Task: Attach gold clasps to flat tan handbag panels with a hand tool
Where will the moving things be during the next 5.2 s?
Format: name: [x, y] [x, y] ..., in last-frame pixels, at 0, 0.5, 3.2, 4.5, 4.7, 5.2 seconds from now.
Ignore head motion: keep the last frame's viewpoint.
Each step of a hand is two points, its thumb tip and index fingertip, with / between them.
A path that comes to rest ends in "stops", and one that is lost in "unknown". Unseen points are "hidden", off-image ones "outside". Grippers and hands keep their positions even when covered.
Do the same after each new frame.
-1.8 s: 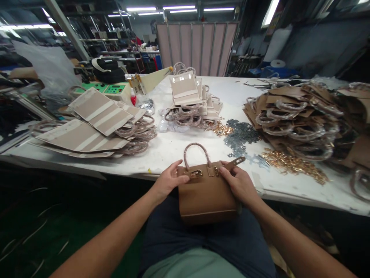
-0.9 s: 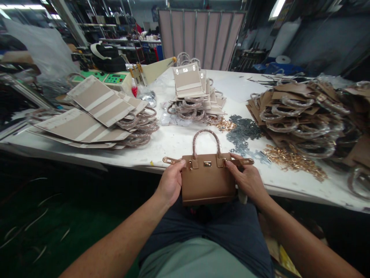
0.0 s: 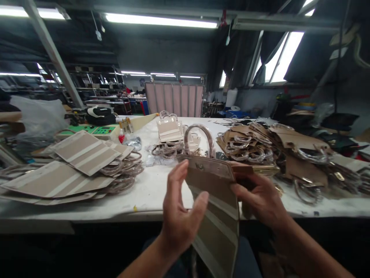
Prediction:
tan handbag panel with handles and gold clasps: [215, 212] [226, 231] [229, 222] [228, 216] [228, 215] [232, 223]
small hand tool: hidden hidden [205, 196] [200, 193] [199, 195] [219, 200]
left hand: [204, 190]/[187, 164] [187, 217]/[189, 199] [200, 214]/[198, 220] [198, 213]/[199, 218] stops
right hand: [231, 183]/[224, 169] [220, 196]/[208, 189] [208, 182]/[212, 196] [195, 190]/[202, 200] [195, 191]/[201, 201] [212, 188]/[217, 198]

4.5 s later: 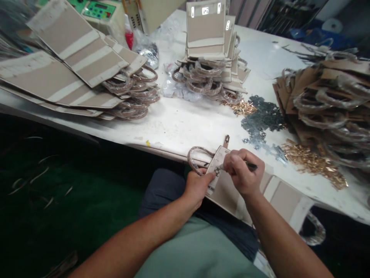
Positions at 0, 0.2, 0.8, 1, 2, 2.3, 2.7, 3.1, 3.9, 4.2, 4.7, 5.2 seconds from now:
tan handbag panel with handles and gold clasps: [260, 195] [261, 193] [259, 199] [260, 200] [263, 197] [259, 193] [260, 194] [251, 193] [245, 193] stops
small hand tool: [242, 164] [238, 164] [261, 176] [246, 160] [244, 173] [245, 172] [245, 172] [269, 152] [267, 152] [269, 152] [280, 160] [270, 148]
left hand: [217, 173]/[215, 175] [219, 174]/[215, 175] [221, 176]/[215, 174] [221, 176]/[215, 174] [218, 170]/[224, 153] [218, 167]/[225, 152] [218, 167]/[226, 152] [216, 168]/[223, 152] stops
right hand: [235, 157]/[239, 172] [235, 158]/[237, 171] [259, 158]/[257, 171] [234, 159]/[235, 162] [230, 161]/[227, 160] [229, 162]/[225, 161] [227, 161]/[225, 160] [260, 149]/[259, 149] [258, 148]/[255, 143] [258, 148]/[258, 146] [265, 140]/[264, 139] [260, 148]/[256, 144]

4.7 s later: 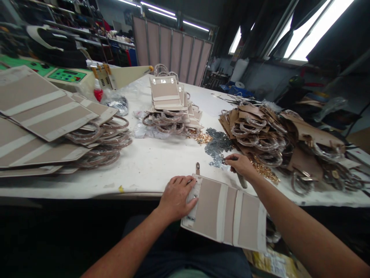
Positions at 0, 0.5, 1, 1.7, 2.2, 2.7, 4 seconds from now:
tan handbag panel with handles and gold clasps: [223, 212] [223, 211] [223, 211] [222, 211] [224, 216] [225, 219] [230, 212]
small hand tool: [239, 175] [231, 166] [230, 167] [236, 170] [206, 176] [205, 178] [226, 172]
small silver backing plate: hidden hidden hidden [223, 164] [195, 179] [196, 180] [201, 178]
left hand: [196, 199]/[197, 181] [196, 198]/[197, 181] [196, 198]/[197, 181] [196, 199]/[196, 181] [196, 198]/[195, 180] [196, 198]/[196, 181] [198, 179]/[196, 179]
right hand: [225, 162]/[224, 161] [225, 168]/[222, 165] [225, 168]/[222, 167] [226, 167]/[224, 166] [201, 181]/[196, 182] [200, 182]/[197, 182] [230, 153]/[229, 165]

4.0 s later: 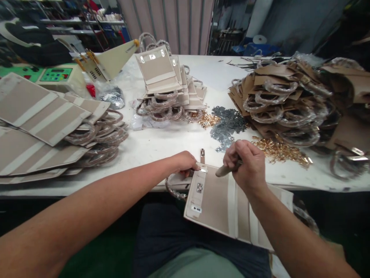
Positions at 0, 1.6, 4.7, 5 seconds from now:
tan handbag panel with handles and gold clasps: [237, 207] [232, 208] [68, 277] [147, 244]
small hand tool: [228, 168] [204, 158] hidden hidden
right hand: [232, 142]/[232, 157] [193, 148]/[205, 161] outside outside

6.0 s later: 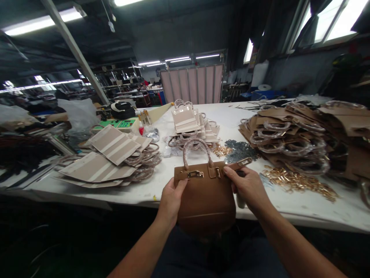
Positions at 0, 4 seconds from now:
tan handbag panel with handles and gold clasps: [205, 198] [184, 118]

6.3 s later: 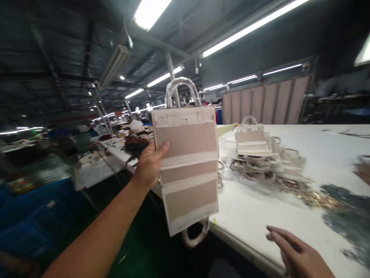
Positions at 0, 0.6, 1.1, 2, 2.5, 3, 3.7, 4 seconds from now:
flat tan handbag panel with handles: [188, 168] outside outside [262, 266] [258, 258] [257, 254] [255, 257] [254, 258]
left hand: [168, 142]/[170, 135] [271, 258]/[281, 270] [317, 263]/[319, 256] [306, 251]/[304, 240] [302, 261]/[306, 247] [297, 260]/[305, 248] [302, 262]/[305, 247] [303, 264]/[305, 248]
right hand: [270, 230]/[266, 229] outside outside outside/[321, 263] [328, 277]/[316, 255] [327, 275]/[314, 253] outside outside

